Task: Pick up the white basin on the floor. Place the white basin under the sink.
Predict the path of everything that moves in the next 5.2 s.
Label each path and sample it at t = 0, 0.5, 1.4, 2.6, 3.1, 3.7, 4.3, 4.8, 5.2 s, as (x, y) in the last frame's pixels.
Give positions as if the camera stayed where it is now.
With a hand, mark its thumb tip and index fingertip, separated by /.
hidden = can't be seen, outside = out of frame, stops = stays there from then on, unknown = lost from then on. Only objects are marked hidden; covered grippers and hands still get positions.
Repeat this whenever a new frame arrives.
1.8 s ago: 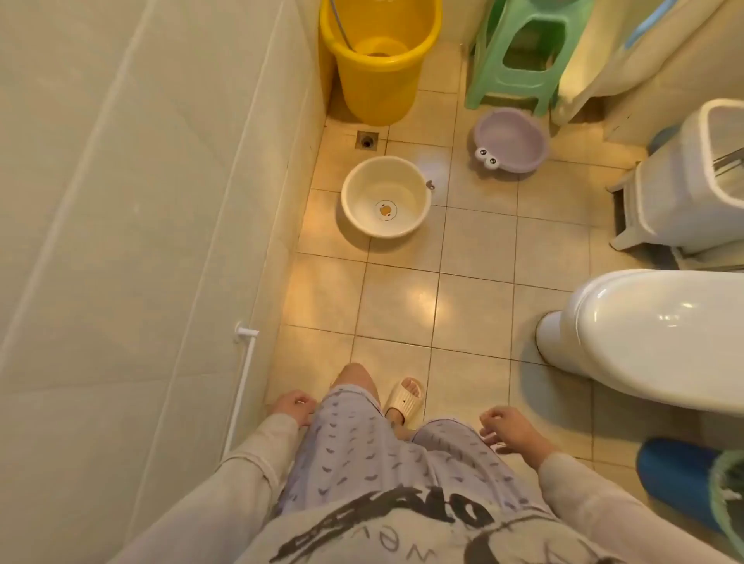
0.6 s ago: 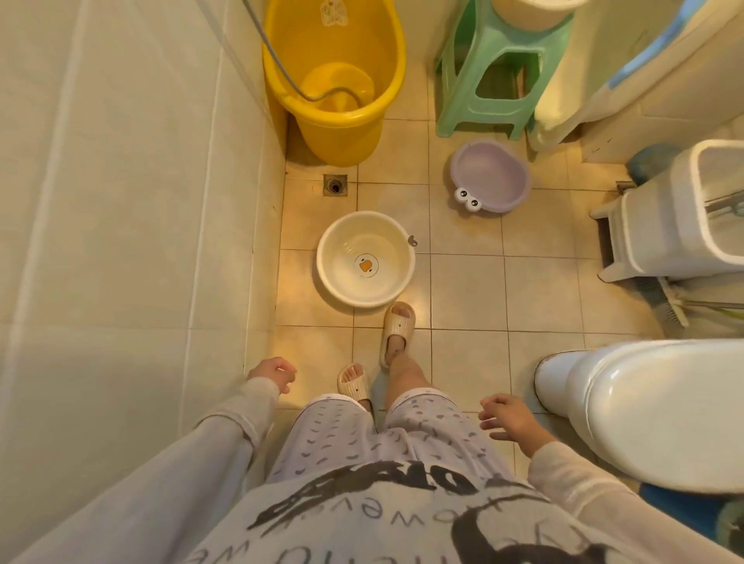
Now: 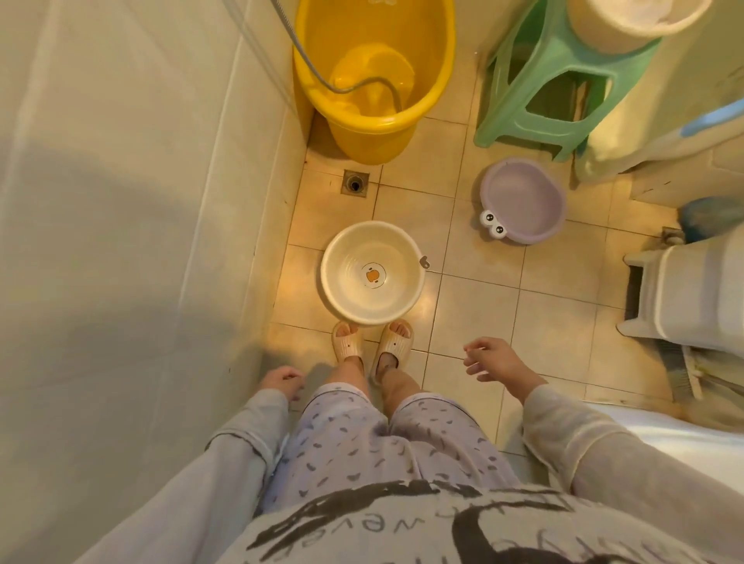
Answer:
white basin with duck print: (373, 272) (373, 272) (375, 270) (431, 306) (444, 375) outside outside outside outside
left hand: (298, 383)/(304, 382) (321, 299)/(327, 301) (328, 281)/(320, 284) (334, 265)/(336, 253) (404, 272)/(406, 275) (484, 502)/(485, 505) outside outside outside
right hand: (471, 351)/(465, 352) (448, 320)/(444, 323) (421, 271)/(428, 267) (533, 341)/(530, 330) (494, 477)/(502, 469) outside outside outside outside

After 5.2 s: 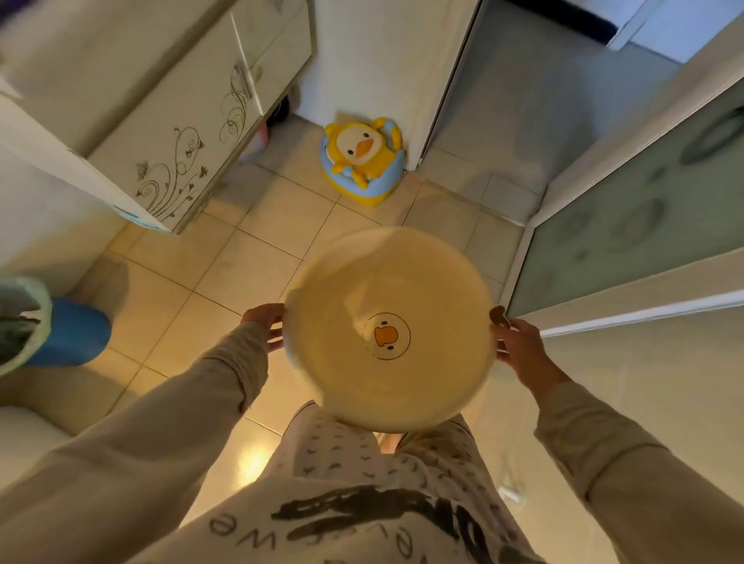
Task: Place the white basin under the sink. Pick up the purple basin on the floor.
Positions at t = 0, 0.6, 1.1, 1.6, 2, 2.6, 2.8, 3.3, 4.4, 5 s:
white basin with duck print: (389, 330) (414, 210) (365, 179) (337, 165) (336, 184) (307, 229) (277, 216) (249, 197) (254, 201) (254, 201)
left hand: (289, 313)/(291, 312) (333, 238)/(337, 231) (306, 231)/(308, 225) (284, 214)/(286, 223) (300, 234)/(301, 243) (288, 264)/(285, 270) (263, 249)/(259, 251) (234, 226)/(228, 226) (324, 234)/(327, 228) (400, 281)/(397, 279)
right hand: (489, 327)/(493, 319) (482, 175)/(478, 174) (408, 124)/(400, 126) (372, 112)/(369, 116) (360, 133)/(357, 136) (330, 195)/(326, 194) (299, 185)/(296, 181) (275, 167)/(273, 164) (399, 148)/(397, 154) (337, 123)/(333, 130)

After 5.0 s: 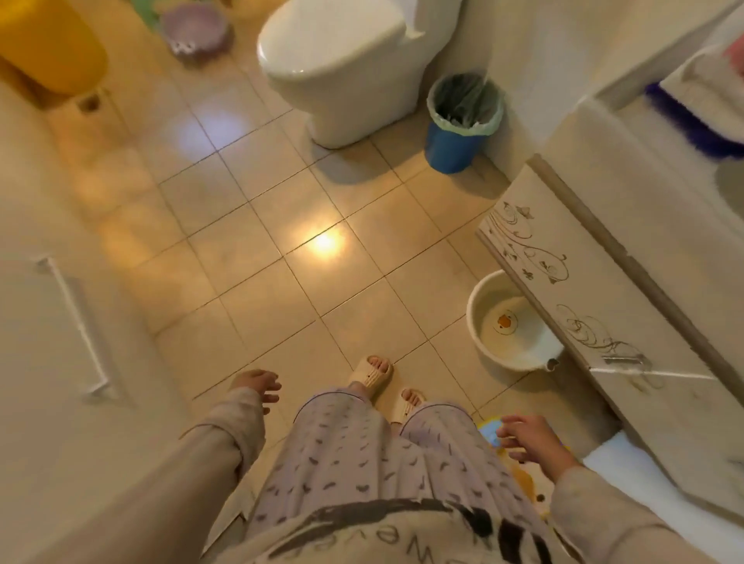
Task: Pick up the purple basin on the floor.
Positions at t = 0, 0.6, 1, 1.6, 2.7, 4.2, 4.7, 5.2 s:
left hand: (272, 380)/(279, 380) (270, 458)/(279, 460) (222, 316)/(229, 315) (178, 255)/(189, 261) (51, 33)/(63, 41) outside outside (160, 23)/(158, 33)
right hand: (507, 433)/(501, 422) (438, 321)/(431, 315) (418, 290)/(414, 290) (321, 161)/(318, 165) (223, 33)/(219, 33) outside outside (217, 19)/(228, 27)

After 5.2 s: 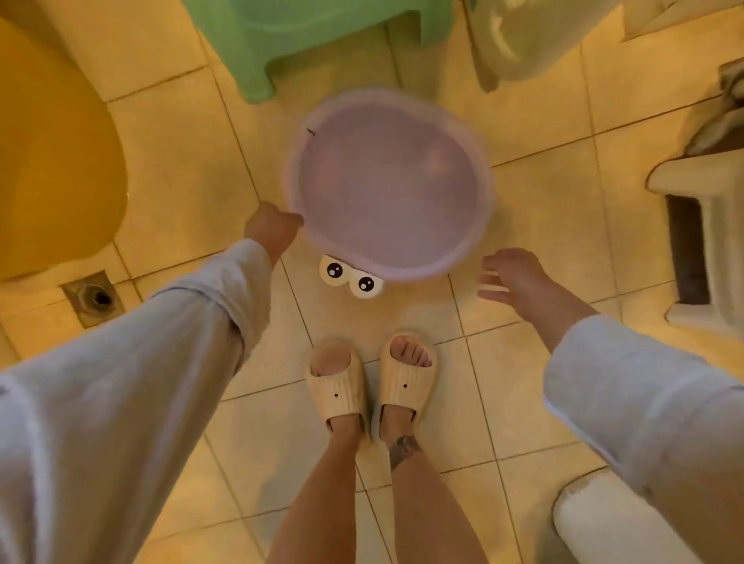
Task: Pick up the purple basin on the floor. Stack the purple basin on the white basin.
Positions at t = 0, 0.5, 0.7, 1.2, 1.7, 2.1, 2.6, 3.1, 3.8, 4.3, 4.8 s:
purple basin with cartoon eyes: (389, 186) (391, 216) (388, 306) hidden hidden hidden hidden outside outside outside outside
left hand: (296, 219)/(281, 218) (289, 227)/(292, 220) (233, 336)/(238, 313) unknown
right hand: (477, 263)/(488, 254) (483, 276)/(495, 260) (538, 364)/(546, 335) unknown

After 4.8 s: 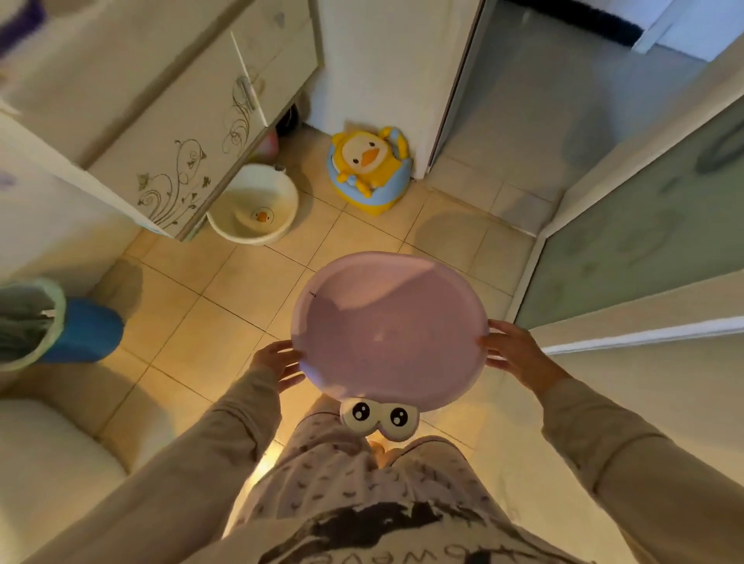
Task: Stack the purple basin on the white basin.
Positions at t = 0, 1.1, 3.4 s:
purple basin with cartoon eyes: (389, 331) (316, 155) hidden
left hand: (298, 356)/(300, 346) (269, 202)/(262, 205) unknown
right hand: (472, 336)/(476, 320) (370, 118)/(365, 120) (280, 174)/(283, 171)

